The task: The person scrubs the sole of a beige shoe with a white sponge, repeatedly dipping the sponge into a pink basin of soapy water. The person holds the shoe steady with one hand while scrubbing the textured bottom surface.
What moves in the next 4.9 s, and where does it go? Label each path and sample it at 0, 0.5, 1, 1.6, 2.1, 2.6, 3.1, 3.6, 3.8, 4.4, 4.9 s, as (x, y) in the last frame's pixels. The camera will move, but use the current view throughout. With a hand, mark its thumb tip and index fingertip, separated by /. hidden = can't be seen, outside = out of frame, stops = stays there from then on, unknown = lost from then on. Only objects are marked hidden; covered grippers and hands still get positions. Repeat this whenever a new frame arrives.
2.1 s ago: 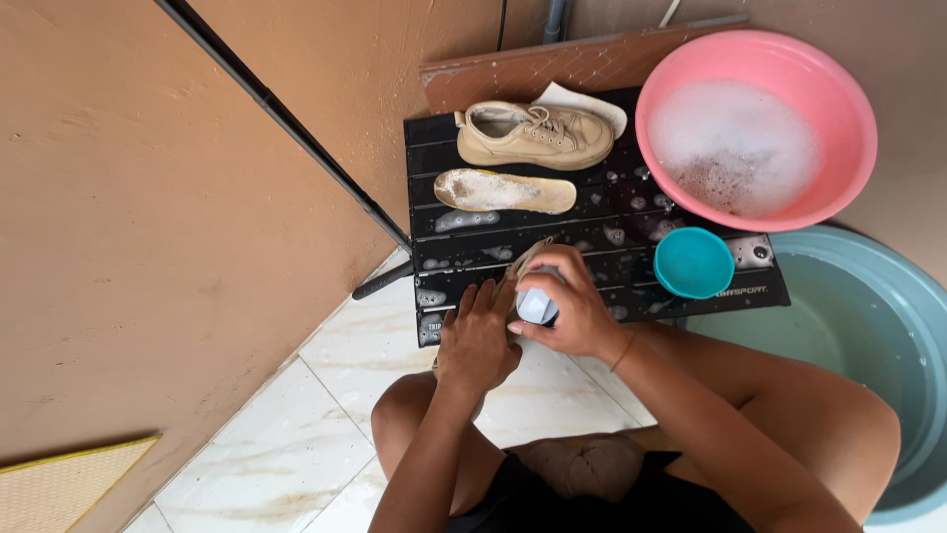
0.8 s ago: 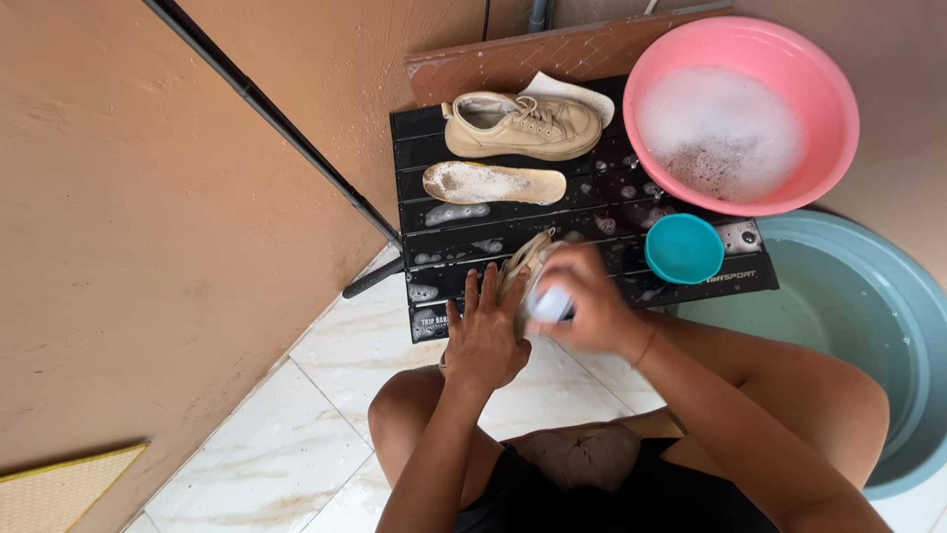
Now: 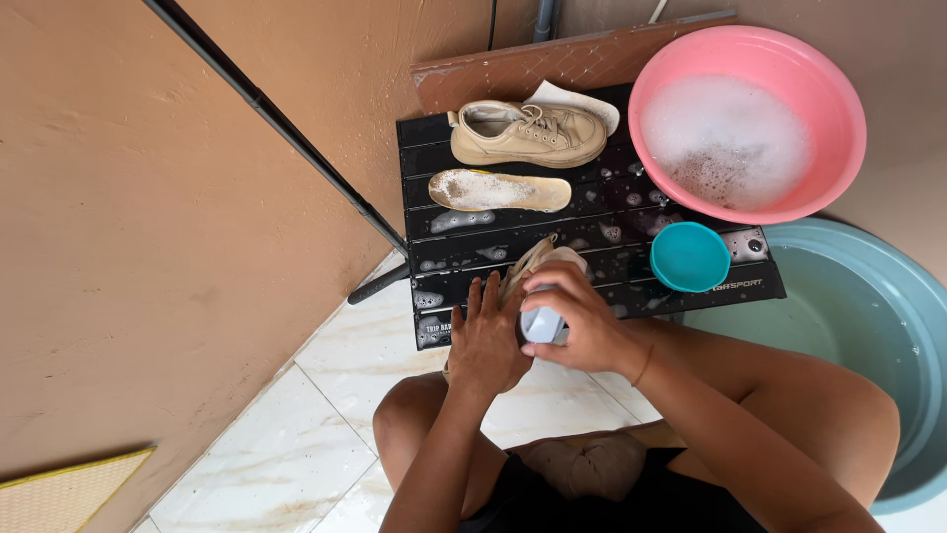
white scrub brush: (542, 323) (566, 281) (597, 262) (594, 248) (548, 305) (566, 271) (556, 299) (593, 250) (597, 248) (632, 258) (655, 253)
soapy beige shoe: (513, 287) (524, 293) (531, 291) (530, 289) (522, 284) (524, 290) (525, 288) (551, 273) (551, 271) (560, 269) (560, 270)
left hand: (524, 350)/(525, 284) (522, 346)/(525, 273) (521, 344)/(526, 271) (521, 342)/(526, 268) (521, 342)/(523, 270) (521, 340)/(524, 269) (521, 336)/(527, 267) (549, 316)/(556, 249) stops
right hand: (518, 345)/(521, 311) (541, 288)/(564, 264) (572, 262)/(592, 250) (569, 252)/(591, 234) (522, 328)/(529, 287) (544, 280)/(564, 253) (533, 317)/(542, 281) (571, 259)/(594, 229) (579, 256)/(597, 228) (603, 263)/(626, 233) (624, 261)/(656, 227)

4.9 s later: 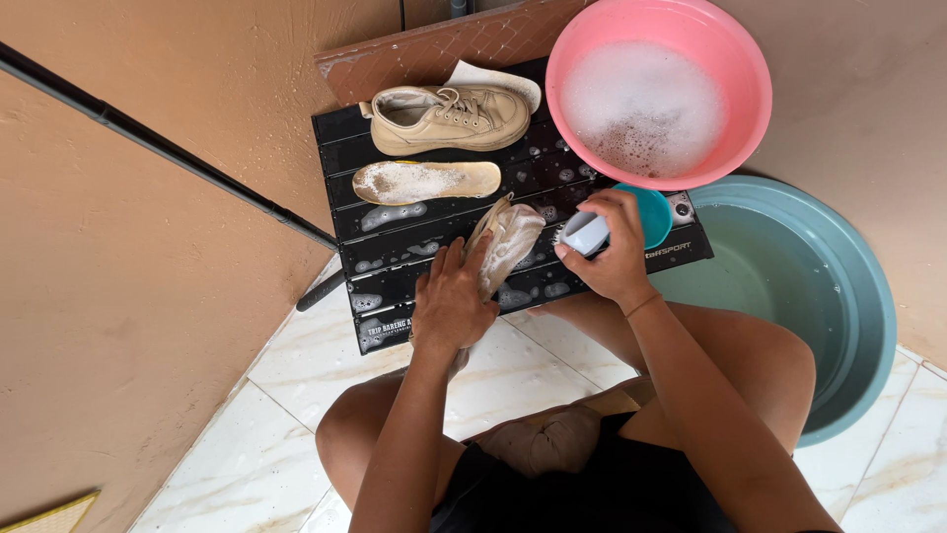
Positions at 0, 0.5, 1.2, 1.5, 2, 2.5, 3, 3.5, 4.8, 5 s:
white scrub brush: (583, 232) (594, 183) (554, 180) (530, 214) (513, 246) (494, 288) (511, 241) (524, 224) (501, 306) (541, 238)
soapy beige shoe: (494, 259) (511, 249) (508, 245) (487, 255) (481, 271) (480, 265) (484, 271) stops
left hand: (487, 307)/(486, 235) (502, 302)/(502, 229) (500, 297)/(498, 226) (482, 305)/(476, 231) (472, 331)/(473, 257) (480, 330)/(472, 263) stops
right hand: (554, 243)/(581, 207) (562, 192)/(592, 163) (544, 189)/(549, 156) (507, 227)/(530, 193) (495, 266)/(508, 232) (479, 317)/(480, 284) (499, 265)/(506, 231) (509, 240)/(529, 215) (485, 333)/(495, 302) (513, 264)/(530, 243)

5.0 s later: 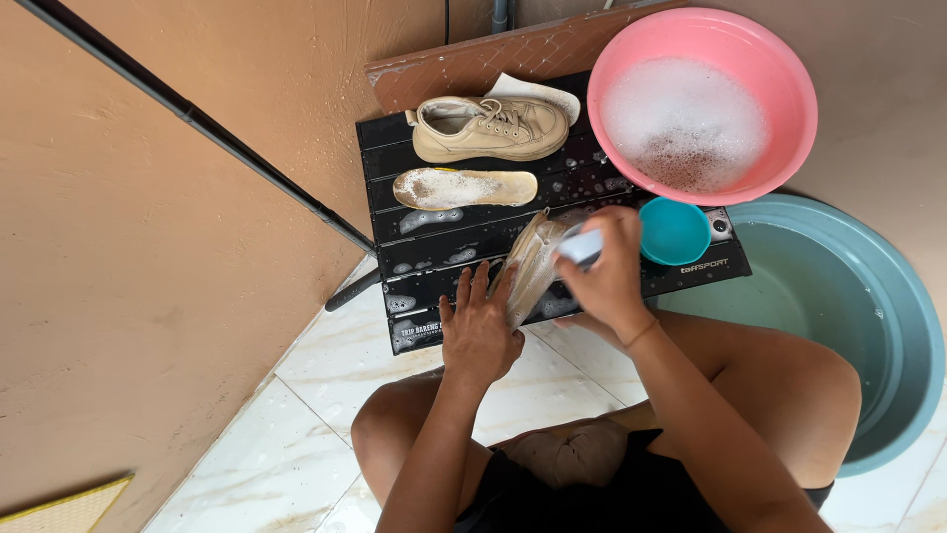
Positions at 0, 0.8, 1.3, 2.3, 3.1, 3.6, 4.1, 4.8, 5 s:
white scrub brush: (580, 247) (584, 227) (555, 256) (556, 246) (571, 227) (538, 282) (534, 302) (576, 241) (559, 273)
left hand: (514, 337)/(514, 270) (513, 337)/(515, 269) (513, 339)/(515, 269) (515, 339)/(516, 270) (513, 345)/(503, 277) stops
right hand: (550, 271)/(568, 252) (567, 235)/(583, 218) (535, 274)/(546, 246) (539, 272)/(543, 242) (556, 240)/(578, 216) (516, 300)/(530, 274) (518, 326)/(529, 294) (555, 252)/(585, 230) (536, 291)/(555, 264)

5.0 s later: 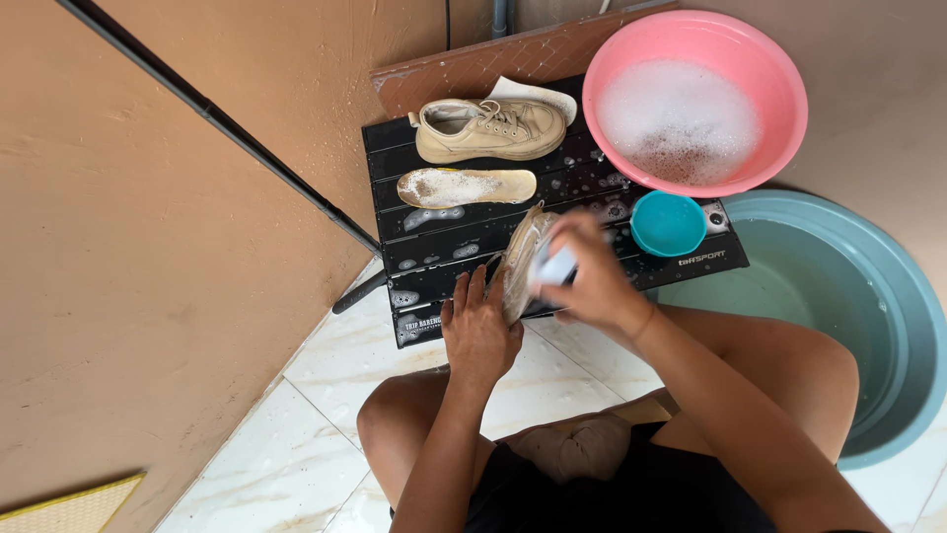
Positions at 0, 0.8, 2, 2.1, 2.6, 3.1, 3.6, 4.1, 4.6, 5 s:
white scrub brush: (556, 265) (540, 296) (557, 245) (529, 296) (561, 248) (554, 257) (560, 233) (553, 247) (542, 267) (554, 242)
right hand: (535, 283)/(553, 255) (516, 324)/(530, 294) (536, 257)/(558, 241) (509, 323)/(522, 291) (541, 260)/(560, 244) (536, 271)/(550, 251) (543, 247)/(561, 225) (536, 256)/(553, 236) (522, 281)/(537, 260) (533, 255)/(552, 235)

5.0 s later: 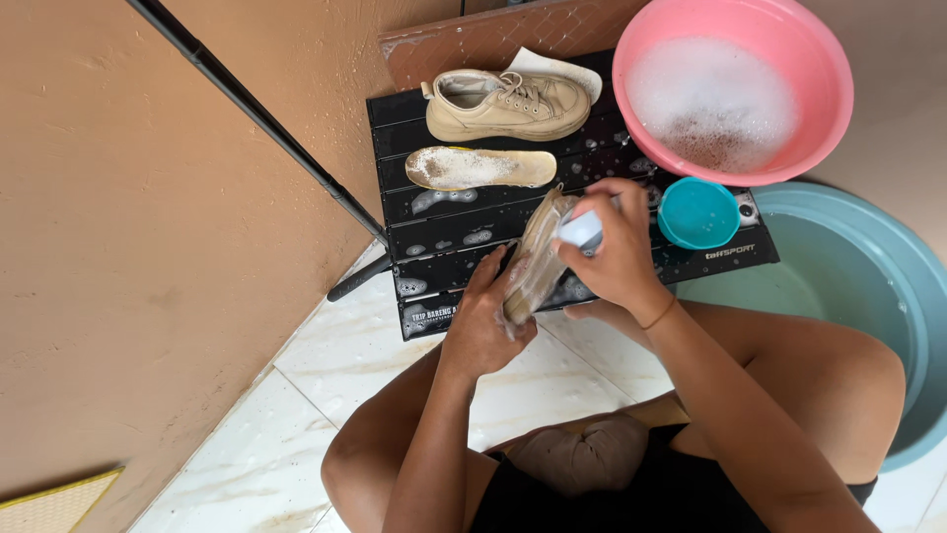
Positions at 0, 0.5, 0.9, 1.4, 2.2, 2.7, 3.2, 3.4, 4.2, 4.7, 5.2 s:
white scrub brush: (580, 230) (550, 261) (563, 221) (573, 208) (541, 265) (562, 209) (555, 220) (531, 264) (557, 228) (577, 219) (563, 268)
left hand: (530, 322)/(528, 255) (528, 316)/(525, 256) (529, 317)/(528, 255) (528, 319)/(526, 257) (526, 318)/(520, 258) (535, 319)/(509, 260) stops
right hand: (555, 244)/(579, 221) (530, 282)/(539, 251) (546, 235)/(558, 211) (559, 222)/(569, 199) (525, 292)/(527, 259) (549, 225)/(560, 202) (544, 236)/(543, 209) (523, 294)/(510, 257) (543, 247)/(555, 225) (560, 232)/(578, 208) (537, 291)/(552, 259)

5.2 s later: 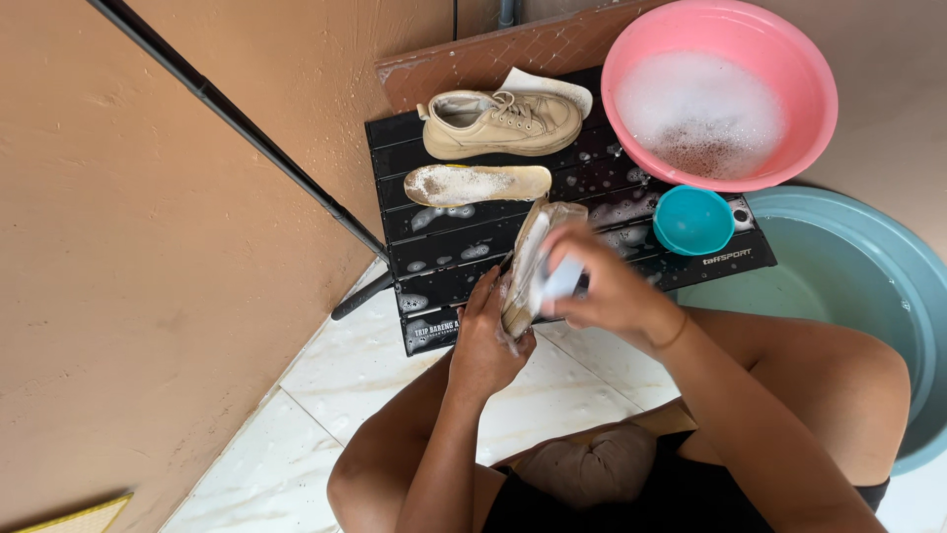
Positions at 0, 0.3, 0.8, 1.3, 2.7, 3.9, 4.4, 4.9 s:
white scrub brush: (561, 280) (563, 272) (539, 309) (556, 270) (540, 264) (537, 286) (560, 261) (583, 237)
right hand: (537, 304)/(550, 271) (542, 298)/(556, 268) (521, 343)/(529, 307) (535, 292)/(550, 259) (527, 281)/(531, 253) (524, 315)/(523, 286) (545, 284)/(552, 254) (567, 249)/(584, 228)

